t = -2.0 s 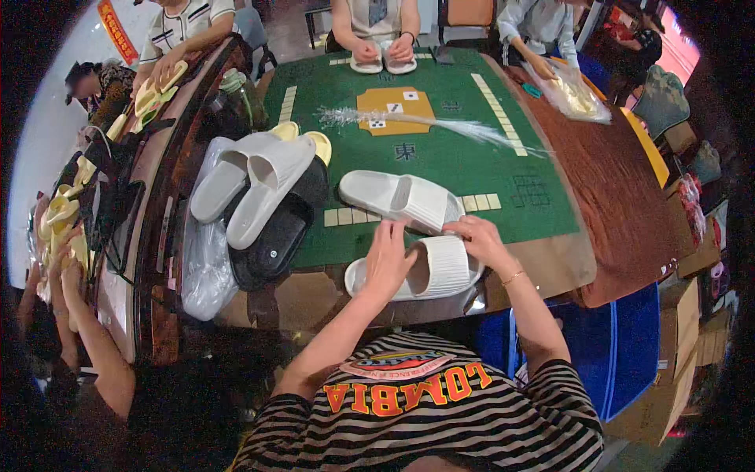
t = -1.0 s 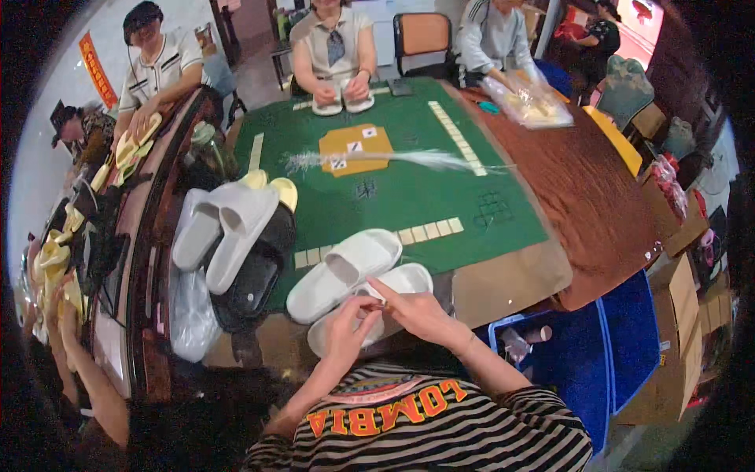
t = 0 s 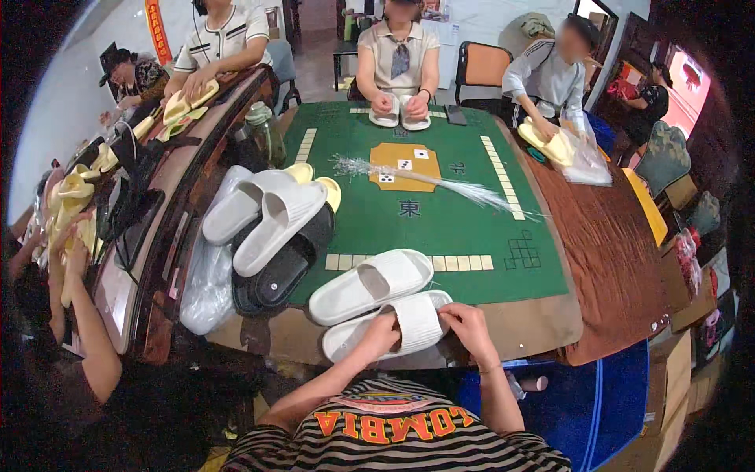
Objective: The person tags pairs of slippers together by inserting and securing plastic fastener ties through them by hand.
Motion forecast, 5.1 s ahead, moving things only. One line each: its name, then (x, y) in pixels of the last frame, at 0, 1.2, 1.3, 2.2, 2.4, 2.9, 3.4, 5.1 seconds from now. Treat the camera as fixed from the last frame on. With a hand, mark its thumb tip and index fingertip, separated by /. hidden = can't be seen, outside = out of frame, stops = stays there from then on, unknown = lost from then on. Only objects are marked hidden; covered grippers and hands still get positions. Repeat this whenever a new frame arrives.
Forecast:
white ribbed slipper: (372, 286) (372, 286) (372, 286) (371, 281) (370, 284) (373, 282) (371, 284) (222, 219)
white ribbed slipper: (390, 327) (384, 332) (384, 332) (384, 332) (384, 332) (384, 332) (385, 333) (246, 253)
left hand: (398, 330)/(402, 317) (330, 273)/(327, 270) (340, 270)/(340, 269) (385, 290)/(398, 281) (382, 291)/(391, 283) (386, 297)/(388, 293) (392, 308)/(390, 293) (260, 251)/(257, 234)
right hand: (445, 314)/(443, 310) (489, 266)/(483, 268) (464, 257)/(460, 260) (422, 268)/(419, 268) (439, 257)/(436, 261) (447, 267)/(443, 263) (499, 262)/(497, 262) (483, 276)/(482, 276)

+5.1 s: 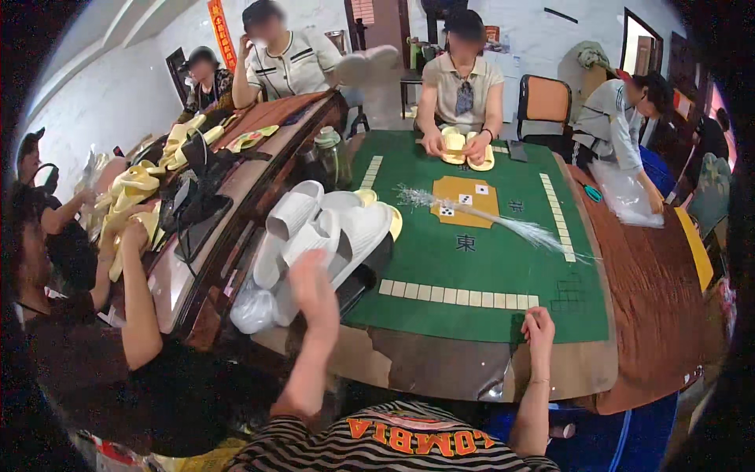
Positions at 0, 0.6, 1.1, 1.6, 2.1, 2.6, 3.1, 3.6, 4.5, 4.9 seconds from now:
left hand: (316, 266)/(315, 250) (425, 290)/(436, 289) (431, 294)/(444, 290) (441, 303)/(451, 301) (441, 303)/(450, 307) (443, 304)/(450, 307) stops
right hand: (527, 313)/(525, 313) (524, 350)/(526, 348) (482, 322)/(482, 309) (463, 318)/(465, 315) stops

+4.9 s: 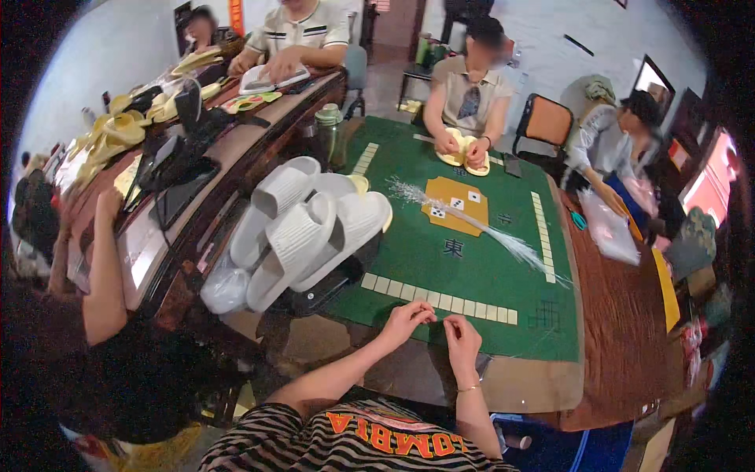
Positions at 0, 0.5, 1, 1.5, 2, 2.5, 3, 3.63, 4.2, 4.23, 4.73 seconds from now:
pink slipper: hidden hidden hidden hidden (550, 202) (550, 202) (550, 202) (548, 198) (524, 166) (522, 172) (451, 297)
pink slipper: hidden hidden hidden hidden (519, 188) (519, 188) (519, 188) (519, 188) (496, 242) (487, 253) (424, 350)
thin clear plastic fastener tie: (440, 320) (514, 296) (542, 308) (541, 308) (539, 308) hidden hidden hidden hidden hidden hidden
left hand: (428, 311)/(430, 312) (432, 331)/(438, 319) (428, 331)/(436, 319) (428, 329)/(435, 319) (427, 330)/(434, 320) (428, 330)/(435, 320) (421, 330)/(429, 322) (424, 327)/(429, 324) (430, 309)/(438, 288) (432, 303)/(440, 280) (428, 353)/(425, 348)
right hand: (447, 321)/(450, 320) (518, 306)/(518, 307) (542, 314)/(544, 316) (542, 314)/(542, 315) (541, 315)/(542, 316) (546, 313)/(549, 309) (538, 233)/(537, 231) (545, 203)/(546, 210) (554, 202)/(557, 212) (549, 210)/(552, 220) (470, 317)/(471, 326)

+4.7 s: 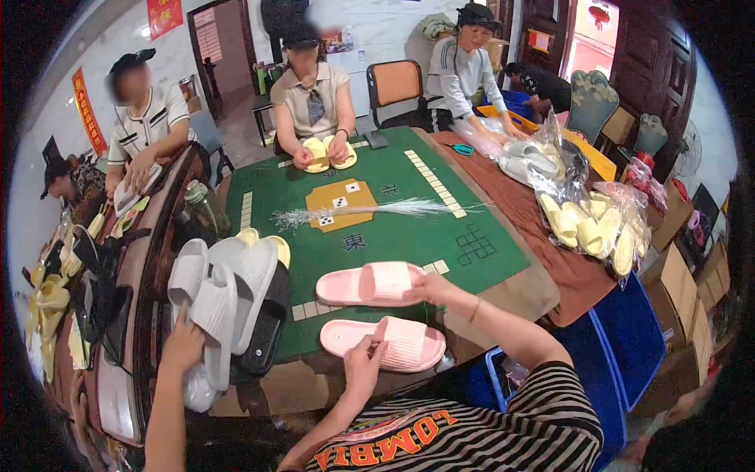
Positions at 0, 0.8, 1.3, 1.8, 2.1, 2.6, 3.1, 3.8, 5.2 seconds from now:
pink slipper: (373, 286) (345, 322) (346, 321) stops
pink slipper: (383, 342) (385, 337) (391, 333) (385, 337) (385, 335) (385, 336) (377, 347) (371, 353) (371, 353)
left hand: (384, 343)/(380, 340) (365, 324)/(357, 315) (379, 345)/(374, 341) (379, 347)/(379, 340) (390, 340)/(386, 330) (389, 339)/(386, 332) (380, 350)/(376, 341) (304, 355)/(309, 344) (336, 332)/(333, 317)
right hand: (402, 292)/(409, 298) (453, 304)/(446, 304) (390, 346)/(382, 330) (449, 280)/(451, 278) (425, 307)/(423, 305) (420, 314)/(416, 309) (445, 300)/(439, 298) (466, 281)/(464, 284) (403, 279)/(396, 287)

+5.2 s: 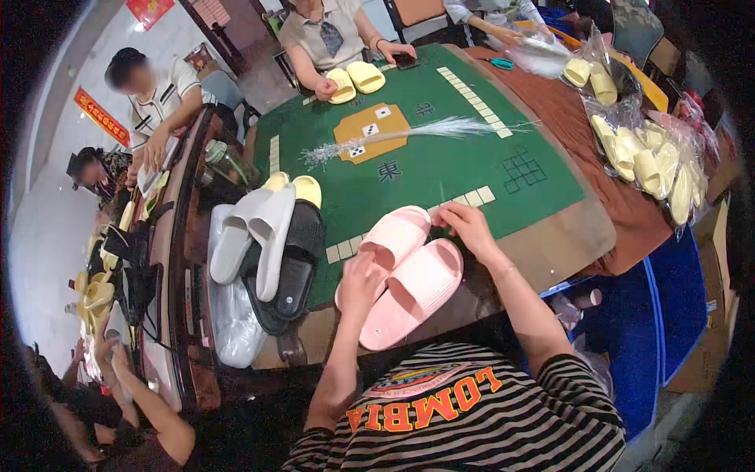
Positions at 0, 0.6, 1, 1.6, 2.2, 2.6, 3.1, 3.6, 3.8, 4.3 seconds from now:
pink slipper: (383, 254) (385, 254) (386, 254) (385, 253) (385, 256) (385, 256) (385, 256) (390, 255) (380, 258) (395, 270)
pink slipper: (410, 294) (410, 294) (410, 294) (410, 294) (410, 292) (413, 290) (416, 290) (420, 287) (414, 289) (424, 311)
left hand: (375, 271)/(371, 255) (395, 256)/(396, 234) (391, 256)/(395, 237) (385, 281)/(387, 266) (383, 276)/(378, 262) (452, 257)/(449, 249) (450, 259)/(446, 252) (407, 265)/(403, 250) (397, 276)/(390, 263) (407, 287)/(409, 271)
right hand: (444, 211)/(437, 219) (415, 218)/(408, 214) (431, 204)/(423, 209) (574, 172)/(574, 161) (463, 253)/(464, 249) (464, 254)/(466, 252) (464, 254)/(467, 250) (547, 215)/(546, 202) (530, 217)/(528, 203) (531, 217)/(528, 204)

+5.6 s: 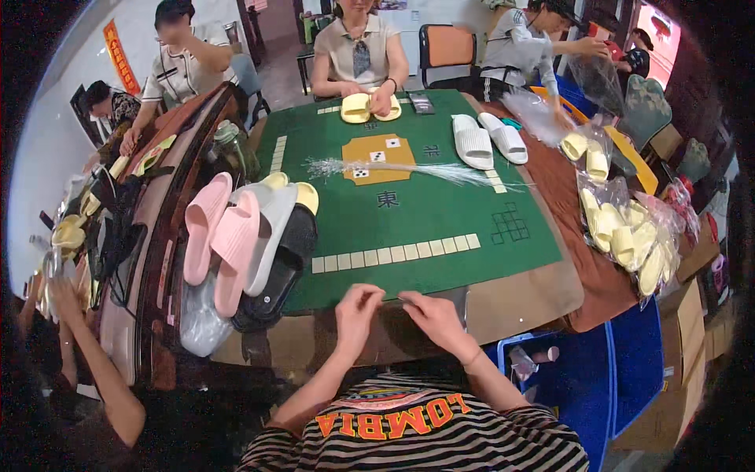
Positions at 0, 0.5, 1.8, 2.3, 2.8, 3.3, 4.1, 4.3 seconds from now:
left hand: (380, 294)/(378, 292) (406, 272)/(404, 259) (405, 269)/(406, 261) (415, 273)/(415, 264) (426, 275)/(425, 268) (428, 272)/(426, 264) (399, 252)/(386, 261) (396, 247)/(387, 254)
right hand: (407, 307)/(401, 290) (489, 232)/(485, 233) (513, 215)/(514, 219) (511, 221)/(516, 212) (516, 221)/(520, 214) stops

